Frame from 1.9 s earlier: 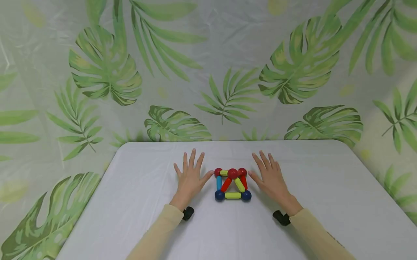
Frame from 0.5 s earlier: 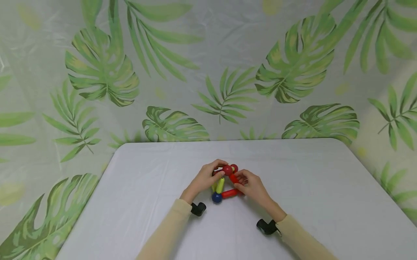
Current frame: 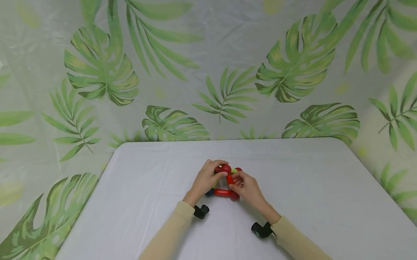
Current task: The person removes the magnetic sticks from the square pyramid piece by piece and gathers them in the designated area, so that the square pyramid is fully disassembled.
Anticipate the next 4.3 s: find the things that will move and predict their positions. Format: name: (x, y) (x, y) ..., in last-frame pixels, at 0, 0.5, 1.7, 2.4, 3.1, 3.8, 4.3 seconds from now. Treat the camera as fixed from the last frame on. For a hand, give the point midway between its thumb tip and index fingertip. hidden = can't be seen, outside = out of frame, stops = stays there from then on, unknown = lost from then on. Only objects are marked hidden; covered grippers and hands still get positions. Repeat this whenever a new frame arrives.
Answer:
red magnetic ball: (226, 170) (226, 168) (226, 171) (227, 173) (212, 155) stops
red magnetic ball: (235, 196) (232, 197) (208, 195) stops
red magnetic ball: (238, 170) (239, 173) (233, 199) stops
dark blue magnetic ball: (210, 192) (209, 190) hidden hidden (210, 172) stops
yellow magnetic stick: (216, 183) (214, 182) (217, 171) stops
red magnetic stick: (230, 181) (229, 184) (213, 187) stops
yellow magnetic stick: (234, 171) (233, 171) (230, 187) stops
red magnetic stick: (222, 193) (220, 192) hidden hidden (209, 183) stops
light blue magnetic stick: hidden (230, 175) (234, 181) (235, 185) stops
left hand: (230, 168) (230, 166) (232, 170) (232, 170) (216, 154) (216, 151) (213, 156)
right hand: (233, 182) (236, 179) (234, 188) (233, 174) stops

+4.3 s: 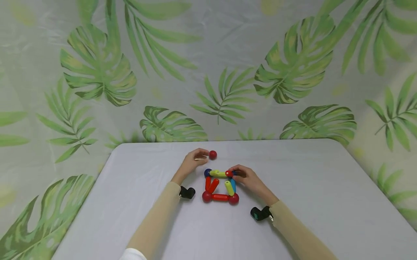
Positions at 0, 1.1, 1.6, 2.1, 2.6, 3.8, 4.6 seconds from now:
yellow magnetic stick: (214, 173) (187, 158) stops
red magnetic stick: (214, 186) (214, 186) (214, 186) (214, 185) (204, 176) (185, 162) (185, 162)
red magnetic stick: (229, 173) (229, 174) (229, 174) (229, 174) (229, 174) (229, 174) (213, 169)
left hand: (211, 157) (194, 158) (192, 156) (220, 184) (208, 174) (217, 164) (211, 167)

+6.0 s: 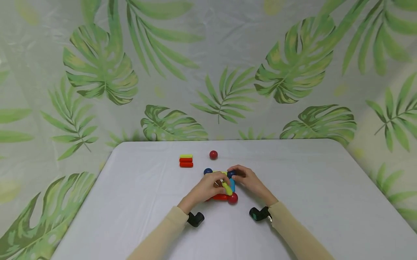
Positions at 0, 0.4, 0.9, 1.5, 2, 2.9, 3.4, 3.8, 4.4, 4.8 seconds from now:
dark blue magnetic ball: (208, 172) (208, 172) (208, 172) (208, 173) (207, 173) (205, 154) stops
yellow magnetic stick: (227, 188) (218, 182) (186, 168) stops
yellow magnetic stick: (223, 173) (223, 173) (223, 173) (223, 173) (223, 173) (223, 173) (223, 173) (217, 172) (187, 172) (186, 172)
left hand: (231, 187) (218, 180) (185, 167) (210, 171) (215, 176) (209, 151) (220, 172) (219, 173) (189, 171) (202, 175)

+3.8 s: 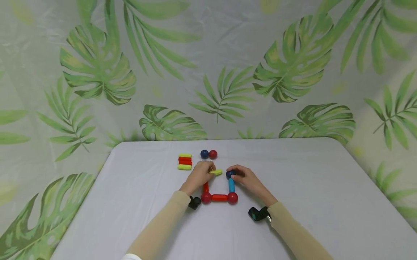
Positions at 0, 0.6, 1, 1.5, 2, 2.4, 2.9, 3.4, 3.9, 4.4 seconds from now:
red magnetic ball: (206, 198) (206, 198) (206, 198) (206, 198) (206, 198) (206, 198) (208, 190) (208, 161) stops
yellow magnetic stick: (216, 172) (186, 172) stops
red magnetic stick: (206, 187) (206, 187) (206, 187) (204, 184) (185, 176) stops
left hand: (218, 173) (187, 171) (201, 175) (205, 180) (184, 173) (199, 180) (215, 191) (212, 159) (216, 168) (226, 198)

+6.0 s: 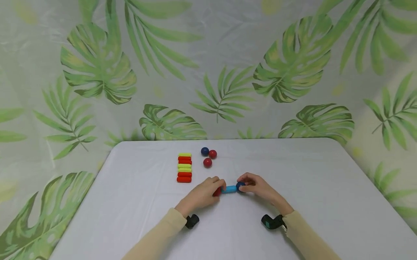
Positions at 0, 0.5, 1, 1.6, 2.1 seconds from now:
red magnetic ball: (217, 191) (214, 168) (218, 168) stops
light blue magnetic stick: (229, 189) (228, 190) (228, 190) (229, 190) (215, 186)
left hand: (225, 194) (218, 167) (209, 158) (232, 189) (217, 185)

